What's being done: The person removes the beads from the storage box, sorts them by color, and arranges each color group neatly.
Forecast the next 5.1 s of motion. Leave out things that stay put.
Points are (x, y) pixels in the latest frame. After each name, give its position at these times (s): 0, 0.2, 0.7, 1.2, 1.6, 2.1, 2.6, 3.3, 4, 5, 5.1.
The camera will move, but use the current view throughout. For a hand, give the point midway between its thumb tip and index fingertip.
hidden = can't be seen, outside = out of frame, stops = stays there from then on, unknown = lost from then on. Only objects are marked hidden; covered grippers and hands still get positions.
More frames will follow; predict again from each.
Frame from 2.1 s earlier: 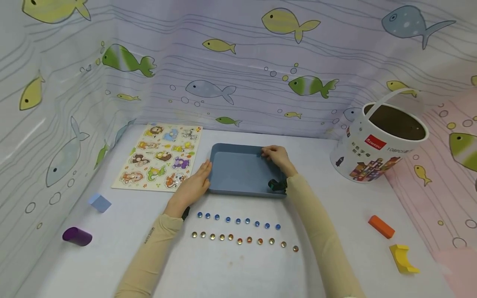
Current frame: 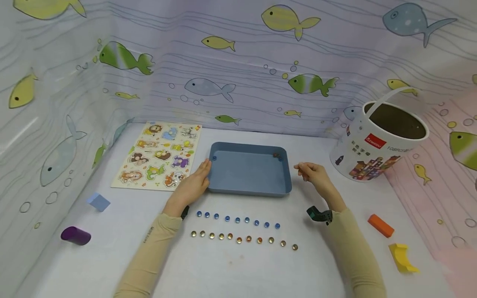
orange glass bead: (296, 167) (305, 180) (315, 226) (309, 241) stops
orange glass bead: (276, 156) (276, 156) (276, 156) (276, 156) (276, 156) (276, 156) hidden hidden (251, 154) (280, 157) (288, 160)
blue glass bead: hidden hidden (281, 158) (281, 158) (281, 158) hidden hidden (258, 153) (281, 157) stops
right hand: (294, 166) (303, 181) (309, 230) (302, 241) (306, 228) (278, 163) (265, 149) (256, 144) (247, 156) (278, 158) (286, 162)

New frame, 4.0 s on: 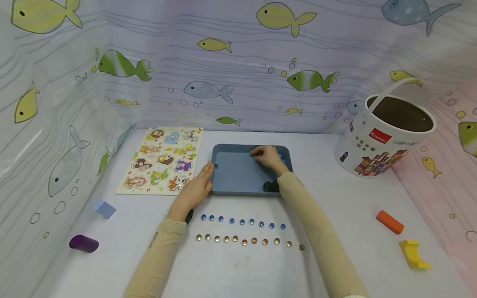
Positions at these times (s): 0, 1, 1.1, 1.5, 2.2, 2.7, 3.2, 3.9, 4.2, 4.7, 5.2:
orange glass bead: (253, 155) (282, 156) (289, 159) (318, 188) (329, 241) (327, 245) stops
amber glass bead: hidden (278, 156) (278, 156) (278, 156) (278, 156) (278, 156) (278, 156) (264, 154) (260, 154) (253, 153) (223, 156)
blue glass bead: (281, 156) (281, 156) (281, 156) (281, 156) (281, 156) (281, 156) (281, 156) (264, 155) (257, 154) (247, 154) (218, 157)
right hand: (249, 156) (280, 158) (288, 162) (316, 189) (325, 244) (322, 243) (308, 184) (264, 151) (263, 149) (249, 148) (217, 156)

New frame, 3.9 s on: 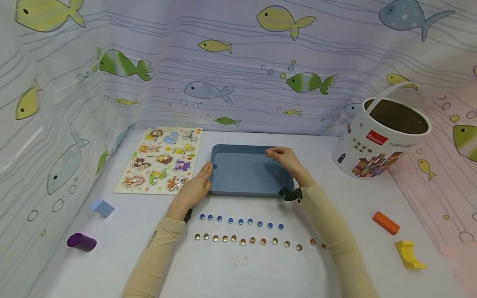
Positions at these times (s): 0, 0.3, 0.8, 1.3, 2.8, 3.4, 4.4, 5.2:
amber glass bead: (264, 154) (259, 154) (252, 153) (222, 156) (323, 190) (334, 245) stops
blue glass bead: (263, 156) (257, 155) (246, 154) (217, 157) (230, 153) stops
right hand: (263, 152) (262, 150) (248, 148) (216, 156) (321, 190) (331, 246) (307, 196) (223, 153)

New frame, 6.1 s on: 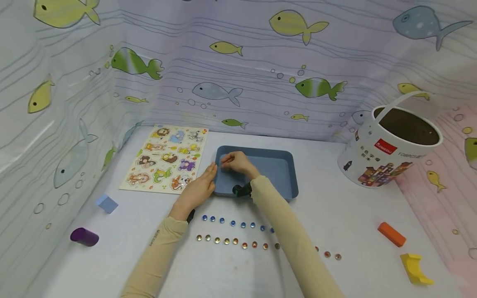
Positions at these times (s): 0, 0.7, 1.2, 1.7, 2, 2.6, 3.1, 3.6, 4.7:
blue glass bead: (222, 166) (252, 156) (287, 172) (295, 218) (295, 229) stops
blue glass bead: (237, 155) (237, 155) (237, 155) (237, 155) (237, 155) (237, 155) (237, 155) (237, 155) (219, 160)
right hand: (217, 164) (247, 154) (283, 173) (293, 218) (291, 231) (292, 218) (274, 177) (248, 155) (215, 160)

